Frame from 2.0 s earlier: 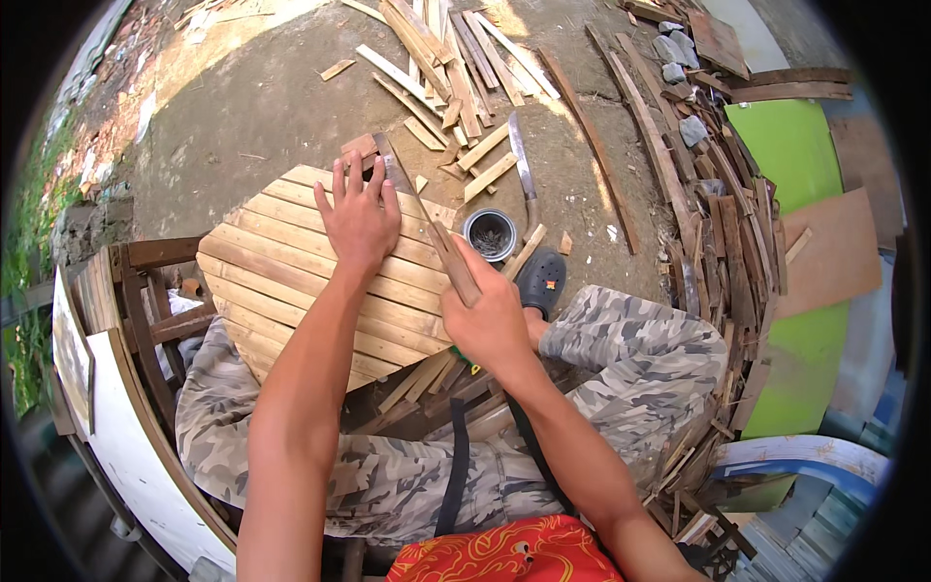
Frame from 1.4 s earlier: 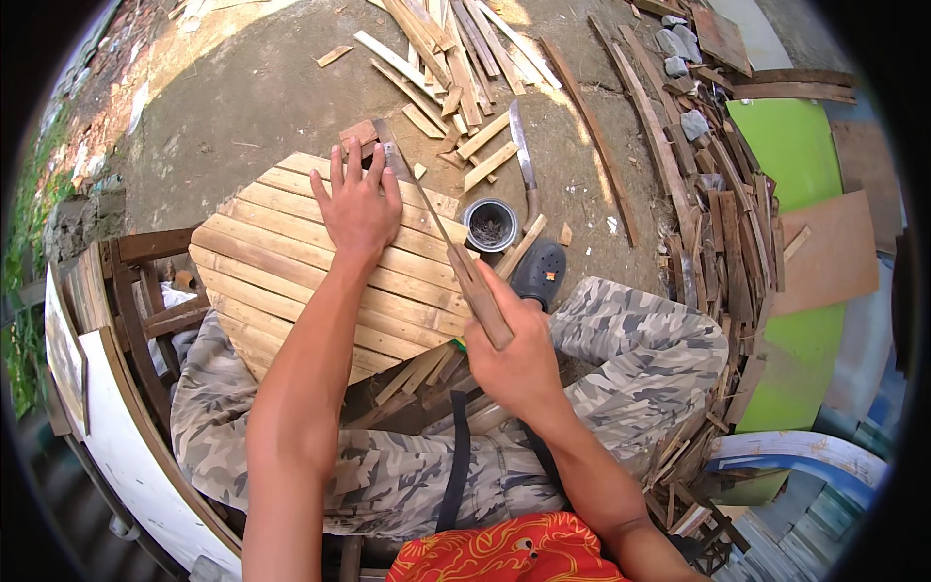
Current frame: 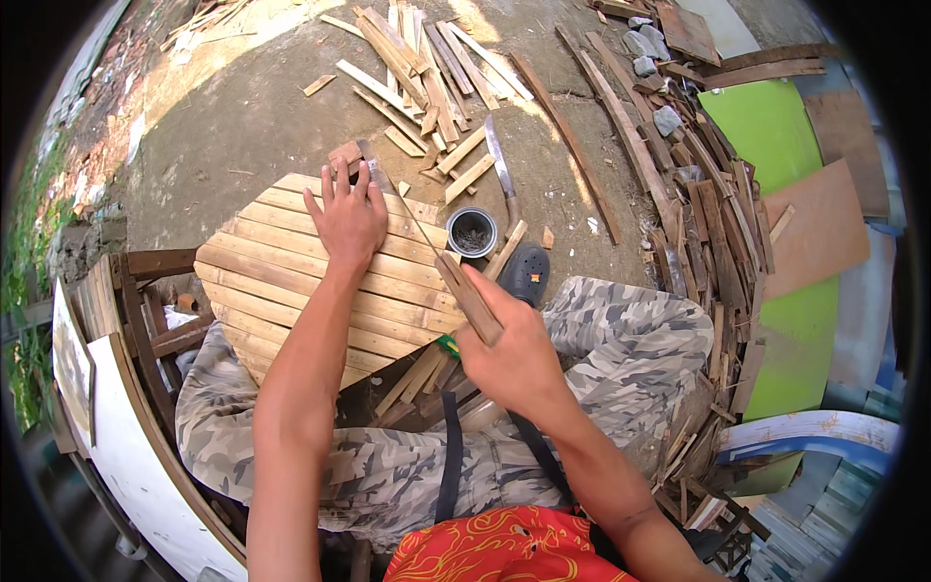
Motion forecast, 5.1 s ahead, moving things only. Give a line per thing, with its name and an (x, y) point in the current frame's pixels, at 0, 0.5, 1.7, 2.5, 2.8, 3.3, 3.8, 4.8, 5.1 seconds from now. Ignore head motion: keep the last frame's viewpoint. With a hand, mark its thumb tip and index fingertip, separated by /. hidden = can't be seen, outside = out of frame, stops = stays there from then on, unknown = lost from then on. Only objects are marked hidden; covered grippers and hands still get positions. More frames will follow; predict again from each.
hand saw with wooden handle: (436, 255) (485, 321) (485, 335) (413, 203) (484, 340) (458, 294) (425, 220) (420, 208) (473, 311)
right hand: (464, 315)/(464, 263) (516, 395)/(516, 329) (516, 413)/(517, 354) (437, 262)/(444, 217) (516, 422)/(519, 365) (484, 369)/(489, 309) (450, 288)/(456, 241) (451, 269)/(450, 221) (504, 392)/(506, 335)

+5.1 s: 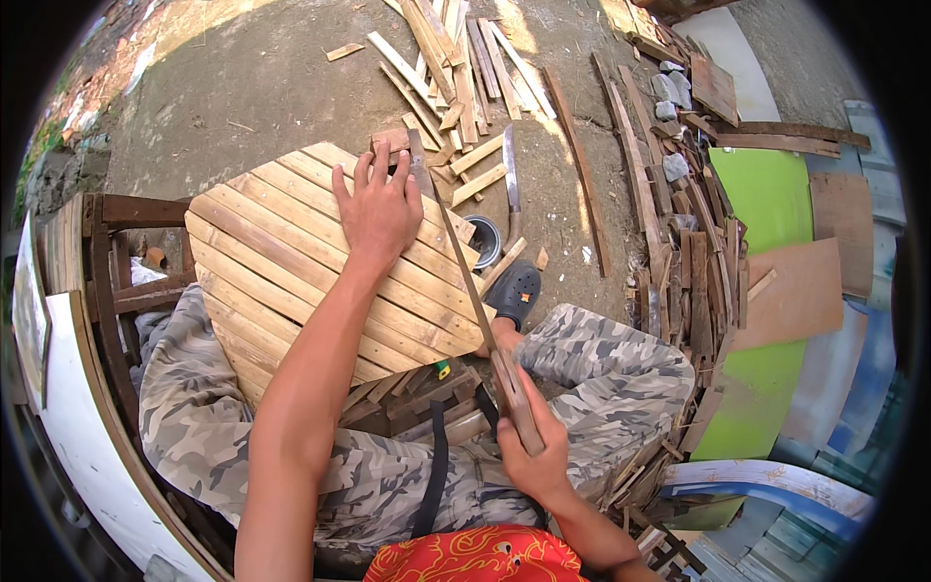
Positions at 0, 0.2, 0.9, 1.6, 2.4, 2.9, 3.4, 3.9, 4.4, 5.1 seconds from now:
hand saw with wooden handle: (486, 329) (491, 333) (458, 201) (515, 263) (520, 269) (533, 269) (510, 290) (515, 296) (491, 281) (432, 194)
octagonal bamboo slat panel: (329, 266) (330, 264) (329, 268) (345, 275) (364, 284) (364, 284) (362, 285) (347, 297) (353, 290) (377, 291)
small bamboo offcut: hidden hidden hidden hidden (431, 217) (490, 78) hidden hidden hidden hidden
left hand: (407, 181)/(400, 154) (410, 181)/(402, 154) (407, 178)/(397, 151) (460, 262)/(462, 219) (444, 206)/(420, 208) (496, 96)/(475, 86) (336, 143)/(300, 151) (314, 160)/(285, 145) (375, 175)/(339, 147) (362, 174)/(333, 146)
right hand: (505, 414)/(516, 359) (509, 405)/(520, 347) (473, 271)/(482, 217) (515, 341)/(534, 296) (509, 330)/(531, 290) (517, 332)/(540, 293) (509, 354)/(525, 314) (524, 378)/(543, 321) (496, 345)/(507, 280) (429, 237)/(433, 221)

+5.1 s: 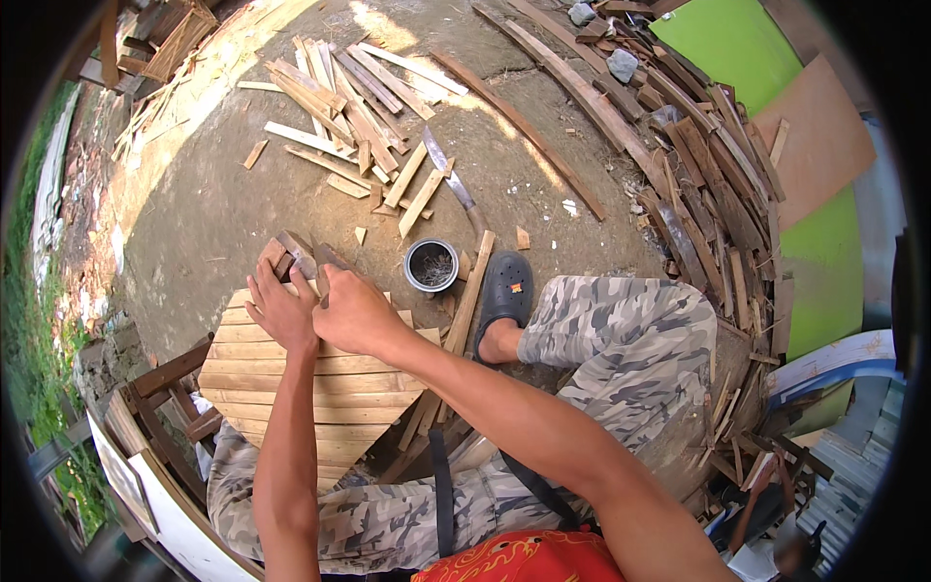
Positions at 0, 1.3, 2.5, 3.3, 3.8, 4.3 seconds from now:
hand saw with wooden handle: (320, 276) (398, 377) (443, 405) (328, 261) (382, 327) (445, 377)
octagonal bamboo slat panel: (311, 381) (287, 375) (304, 373) (286, 385) (281, 381) (282, 375)
left hand: (294, 271)/(262, 261) (304, 267)/(272, 256) (302, 267)/(272, 254) (302, 264)/(272, 253) (306, 266)/(277, 253) (310, 267)/(280, 253)
right hand: (333, 316)/(338, 295) (453, 440)/(425, 369) (494, 473)/(476, 415) (373, 315)/(365, 268) (427, 381)/(408, 322) (497, 457)/(479, 398)

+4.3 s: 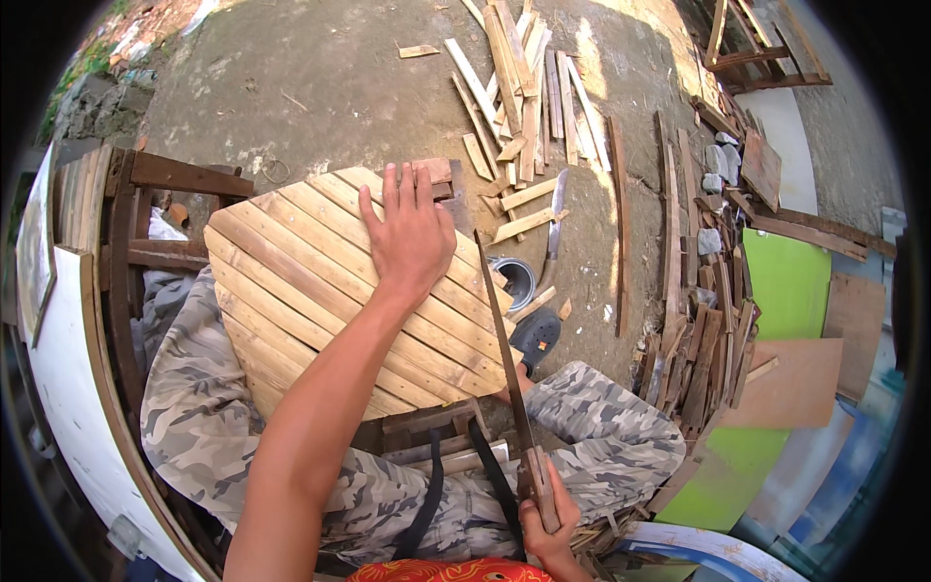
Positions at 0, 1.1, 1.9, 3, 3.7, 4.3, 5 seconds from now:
hand saw with wooden handle: (516, 400) (525, 407) (504, 273) (544, 409) (513, 323) (517, 300) (512, 299)
right hand: (523, 486)/(542, 434) (533, 495)/(550, 445) (528, 338)/(525, 290) (562, 483)/(572, 419) (519, 396)/(535, 337) (529, 361)/(534, 318) (508, 311)/(508, 281)

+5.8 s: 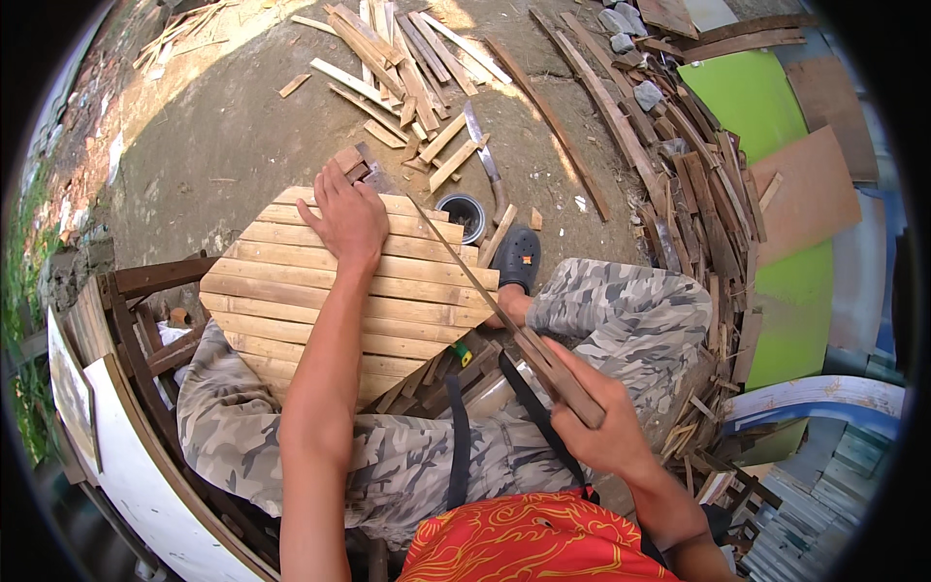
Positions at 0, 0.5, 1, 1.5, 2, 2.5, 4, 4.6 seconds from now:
hand saw with wooden handle: (505, 320) (426, 217) (405, 190) (417, 192) (452, 245) (508, 326) (430, 220) (429, 219)
right hand: (555, 398)/(543, 327) (444, 269)/(445, 222) (414, 220)/(413, 197) (420, 223)/(422, 210) (489, 307)/(485, 255) (557, 410)/(546, 346) (448, 276)/(449, 225) (443, 275)/(444, 224)

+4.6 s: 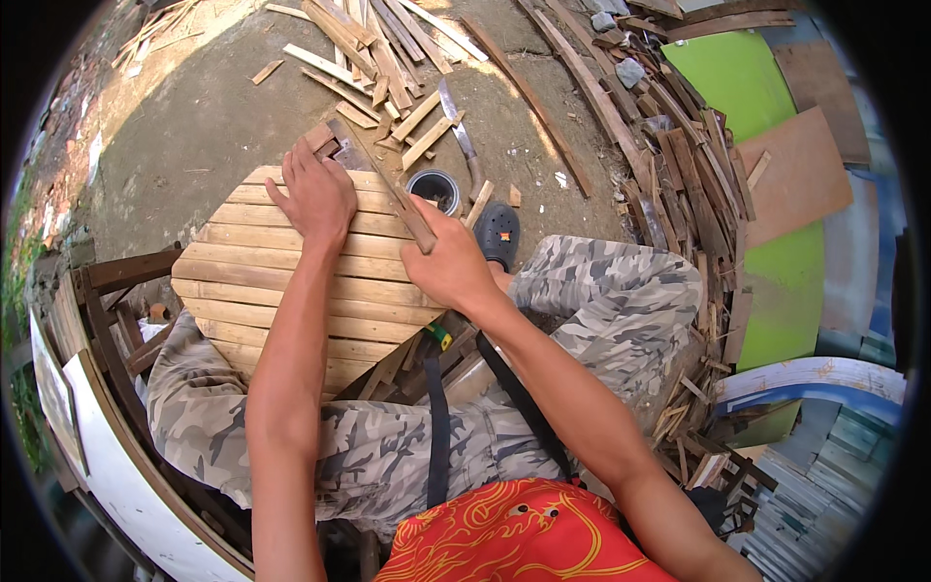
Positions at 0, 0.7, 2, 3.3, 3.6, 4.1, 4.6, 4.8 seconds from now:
hand saw with wooden handle: (396, 192) (481, 308) (501, 336) (458, 268) (422, 212) (391, 177) (399, 185) (420, 218)
right hand: (412, 250)/(413, 197) (528, 390)/(521, 320) (557, 435)/(548, 371) (508, 342)/(495, 282) (458, 272)/(455, 221) (421, 217)/(420, 176) (429, 240)/(424, 188) (453, 291)/(452, 236)

